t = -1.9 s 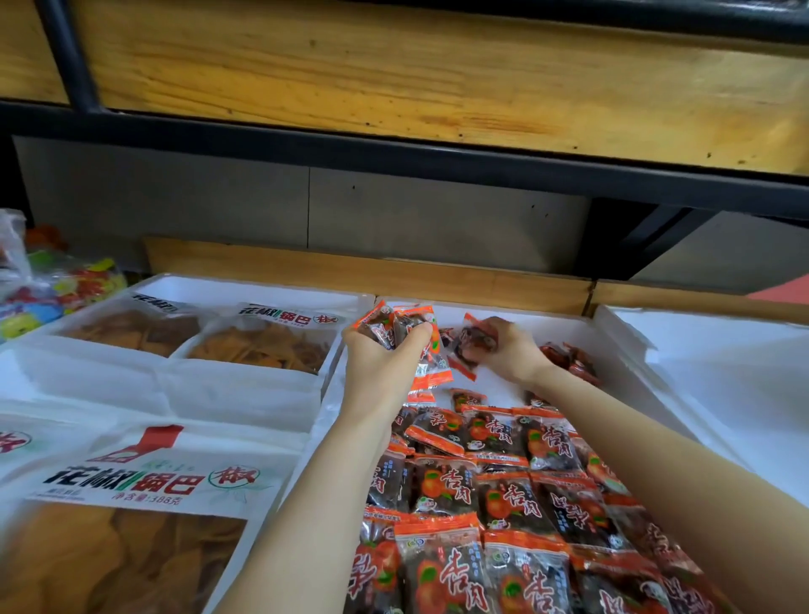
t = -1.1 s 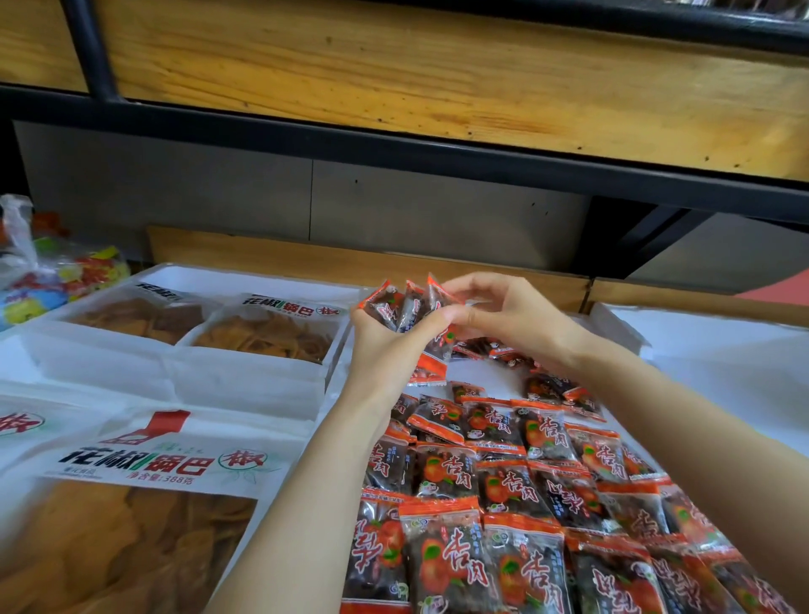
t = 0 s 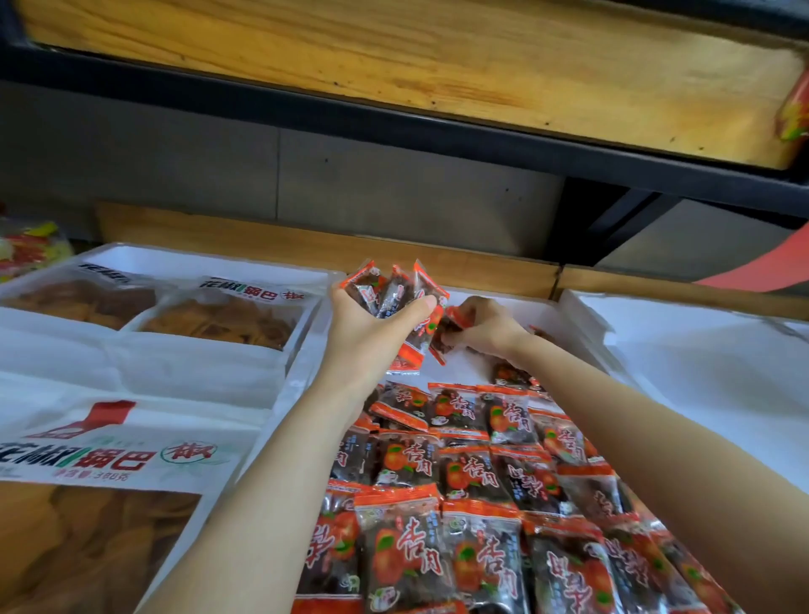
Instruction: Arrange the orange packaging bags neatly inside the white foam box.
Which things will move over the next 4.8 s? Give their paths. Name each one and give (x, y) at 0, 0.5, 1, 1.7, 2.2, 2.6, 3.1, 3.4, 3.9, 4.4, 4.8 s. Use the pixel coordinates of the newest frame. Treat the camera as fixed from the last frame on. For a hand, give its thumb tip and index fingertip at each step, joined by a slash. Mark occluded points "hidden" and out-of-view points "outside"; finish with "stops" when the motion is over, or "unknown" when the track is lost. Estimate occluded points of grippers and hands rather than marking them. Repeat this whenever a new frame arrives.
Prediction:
bunch of orange snack packets: (386, 301) (435, 308) (454, 321) (474, 351) (484, 347) (485, 348) (485, 355) (488, 354) (505, 375) (504, 371) (457, 357)
orange-edged apricot snack packet: (423, 310) (477, 314) (498, 332) (520, 368) (555, 359) (609, 415) (601, 431) hidden hidden hidden hidden
orange-edged apricot snack packet: (447, 333) (504, 356) (563, 419) (570, 429) (570, 429) (570, 429) (570, 429) (570, 429) (570, 429) hidden hidden
orange-edged apricot snack packet: hidden hidden hidden hidden hidden (519, 353) (520, 357) (519, 358) (537, 384) (565, 416) (507, 447)
left hand: (429, 296)/(378, 282) (485, 307)/(432, 292) (505, 314)/(444, 299) (537, 345)/(471, 322) (547, 319)/(477, 314) (512, 328)/(482, 320) (515, 330)/(480, 319) (517, 330)/(485, 321) (568, 345)/(484, 316) (585, 347)/(515, 317) (507, 349)/(485, 315)
right hand: (438, 339)/(448, 323) (495, 351)/(492, 346) (559, 407)/(585, 428) (522, 373)/(511, 345) (566, 354)/(551, 343) (611, 400)/(612, 388) (589, 419)/(583, 394) (589, 410)/(595, 412) (617, 355)/(592, 351) (570, 427)/(582, 409) (519, 446)/(520, 422)

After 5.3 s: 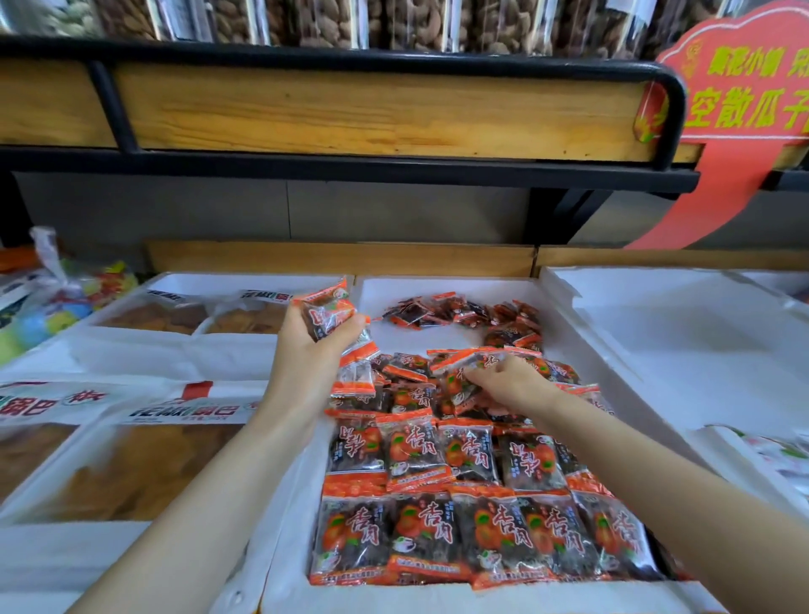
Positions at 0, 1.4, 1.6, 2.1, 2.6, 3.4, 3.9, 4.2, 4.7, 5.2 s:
bunch of orange snack packets: (335, 329) (398, 375) (395, 368) hidden hidden hidden hidden hidden hidden hidden
orange-edged apricot snack packet: hidden (446, 386) (459, 393) (499, 441) (534, 439) (536, 462) (536, 462) hidden hidden hidden
orange-edged apricot snack packet: hidden hidden hidden (433, 362) (419, 362) (466, 402) (479, 393) (458, 435) (462, 439) (453, 394)
left hand: (362, 312)/(343, 298) (439, 367)/(422, 351) (437, 386)/(411, 344) (485, 407)/(465, 351) (445, 351)/(441, 343) (485, 417)/(452, 374) (474, 377)/(465, 353) (423, 476)/(428, 409) (417, 476)/(434, 411) (442, 513)/(445, 419)
right hand: (460, 367)/(476, 394) (519, 424)/(462, 372) (510, 396)/(483, 341) (492, 436)/(492, 424) (520, 429)/(541, 430) (497, 407)/(507, 425) (476, 394)/(483, 381) (457, 428)/(460, 387) (459, 474)/(437, 411) (480, 574)/(443, 501)

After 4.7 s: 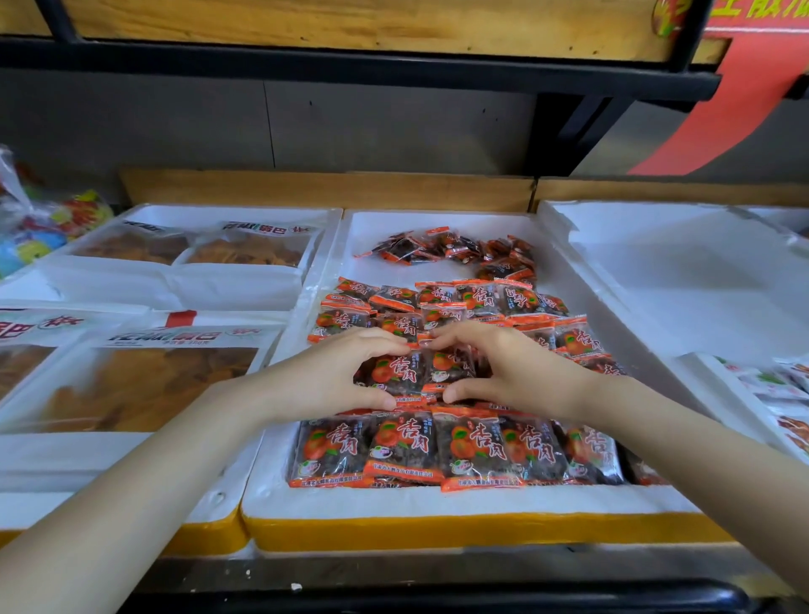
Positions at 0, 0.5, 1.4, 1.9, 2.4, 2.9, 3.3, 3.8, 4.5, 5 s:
orange-edged apricot snack packet: (447, 367) (443, 319) stops
bunch of orange snack packets: hidden hidden hidden hidden (462, 246) (466, 226) (459, 223) (430, 222) (441, 233) (427, 259)
orange-edged apricot snack packet: hidden hidden hidden hidden (500, 245) (501, 209) (467, 204) (443, 205) (445, 220) (429, 248)
orange-edged apricot snack packet: hidden hidden hidden hidden hidden hidden hidden (521, 276) (503, 220) (452, 198)
left hand: (400, 398)/(419, 338) (421, 427)/(429, 345) (442, 277)/(447, 258) (450, 259)/(451, 223) (460, 245)/(458, 246) (472, 203)/(480, 218) (489, 199)/(489, 207) (453, 205)/(441, 196) (443, 203)/(437, 217) (415, 223)/(400, 239)
right hand: (440, 395)/(421, 337) (453, 478)/(422, 418) (516, 263)/(516, 237) (487, 270)/(510, 238) (498, 268)/(497, 268) (506, 193)/(496, 192) (478, 199)/(468, 185) (514, 290)/(511, 277) (495, 213)/(494, 208) (465, 182)/(446, 183)

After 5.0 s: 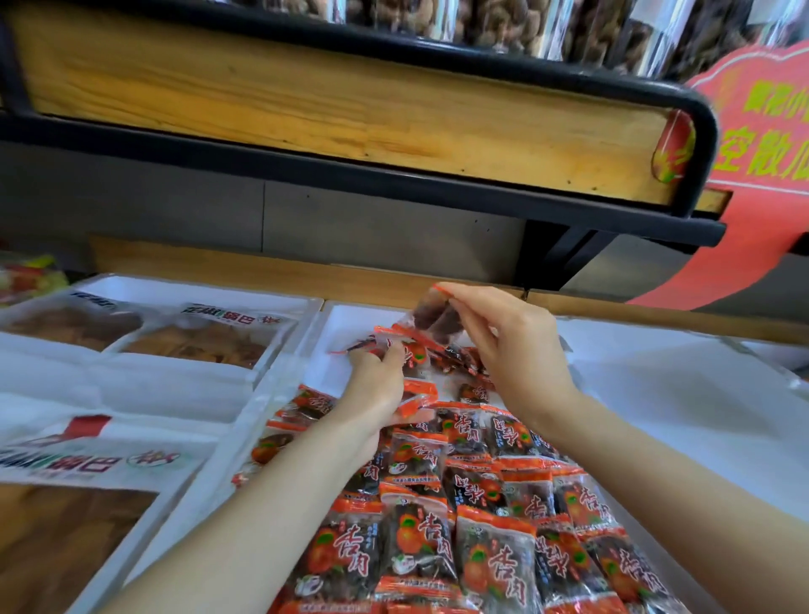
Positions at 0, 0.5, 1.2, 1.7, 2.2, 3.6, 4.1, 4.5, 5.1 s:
bunch of orange snack packets: (404, 373) (351, 337) (349, 333) (334, 329) (306, 332) (301, 325) (327, 347) (394, 383) (395, 384)
orange-edged apricot snack packet: (407, 361) hidden hidden hidden hidden hidden hidden hidden (414, 393)
orange-edged apricot snack packet: (436, 317) (360, 322) (360, 320) (342, 317) (309, 324) (310, 315) (344, 336) (427, 386) (477, 467)
orange-edged apricot snack packet: (471, 394) (462, 392) (450, 390) (441, 382) (375, 297) (370, 414) (358, 418) hidden hidden
left hand: (393, 334)/(376, 346) (376, 311)/(376, 315) (370, 309)/(353, 307) (352, 310)/(332, 306) (320, 314)/(311, 318) (319, 302)/(314, 303) (353, 327)/(340, 329) (423, 364)/(416, 368) (418, 366)/(411, 362)
right hand: (452, 302)/(430, 298) (400, 342)/(380, 334) (456, 396)/(446, 383) (429, 390)/(437, 368) (382, 280)/(379, 285) (355, 404)/(360, 399) (393, 343)/(380, 340) (432, 377)/(429, 396) (477, 450)/(488, 432)

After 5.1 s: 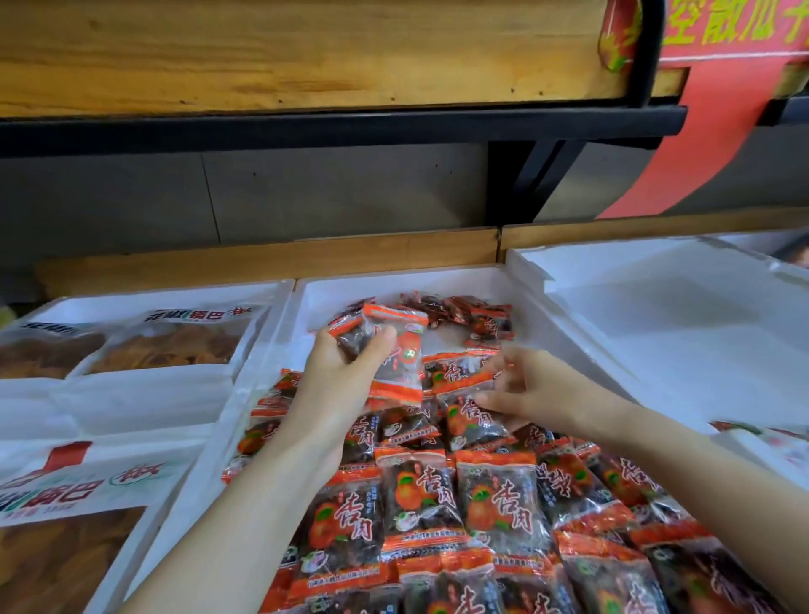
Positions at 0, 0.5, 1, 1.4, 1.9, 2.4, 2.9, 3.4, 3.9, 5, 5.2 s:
bunch of orange snack packets: (373, 348) (396, 365) hidden hidden hidden hidden hidden hidden hidden hidden hidden
orange-edged apricot snack packet: (394, 353) (437, 375) (466, 370) (508, 365) (525, 408) (537, 419) stops
orange-edged apricot snack packet: hidden hidden (398, 348) (418, 347) (417, 350) (461, 362) (463, 368) (474, 353) (490, 401) (565, 474) (565, 471)
left hand: (393, 325)/(386, 322) (440, 343)/(415, 338) (446, 356)/(423, 331) (438, 345)/(428, 322) (433, 345)/(430, 330) (452, 356)/(463, 329) (512, 402)/(493, 349) (471, 354)/(488, 356) (502, 368)/(499, 366) (535, 531)/(535, 449) (531, 528)/(530, 446)
right hand: (471, 396)/(479, 377) (456, 350)/(453, 355) (463, 385)/(475, 361) (505, 343)/(518, 355) (515, 393)/(525, 377) (489, 357)/(469, 318) (493, 352)/(494, 341) (513, 325)/(516, 345) (503, 412)/(485, 394) (581, 502)/(525, 441) (562, 494)/(516, 436)

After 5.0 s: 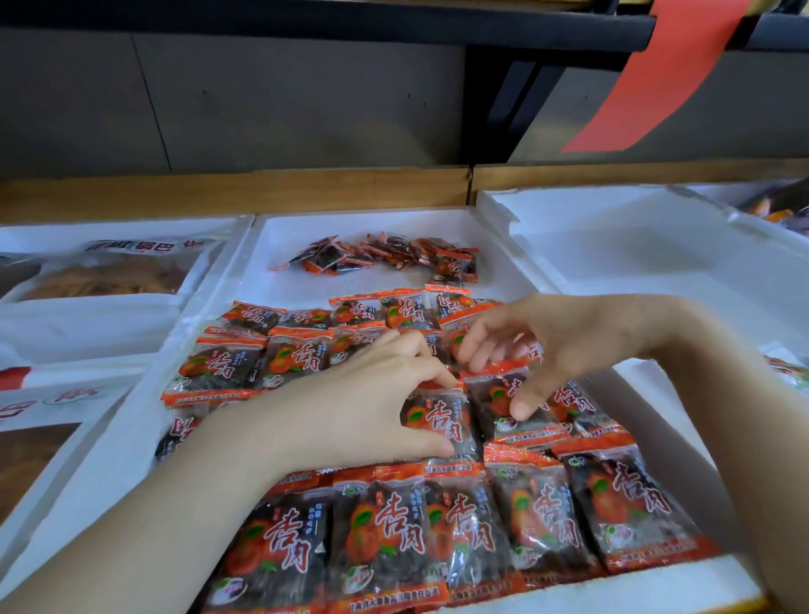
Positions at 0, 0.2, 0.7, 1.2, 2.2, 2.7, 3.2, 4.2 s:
orange-edged apricot snack packet: (512, 405) (512, 402) (495, 381) (495, 381) (495, 381) (495, 381) (495, 381) hidden
bunch of orange snack packets: hidden hidden hidden (390, 253) (385, 227) (352, 195) (344, 211) (243, 249)
orange-edged apricot snack packet: hidden hidden hidden hidden (406, 200) (357, 186) (346, 200) hidden
orange-edged apricot snack packet: hidden hidden hidden hidden hidden hidden (429, 253) (245, 235)
left hand: (463, 443)/(473, 373) (460, 441)/(469, 371) (449, 383)/(459, 342) (391, 264)/(394, 234) (384, 192)/(399, 213) (375, 204)/(369, 191) (363, 208)/(351, 196) (207, 206)/(255, 225)
right hand: (507, 418)/(462, 365) (492, 412)/(454, 360) (460, 292)/(454, 272) (441, 273)/(444, 237) (408, 202)/(405, 198) (423, 198)/(421, 179) (412, 277)/(414, 250) (263, 248)/(237, 219)

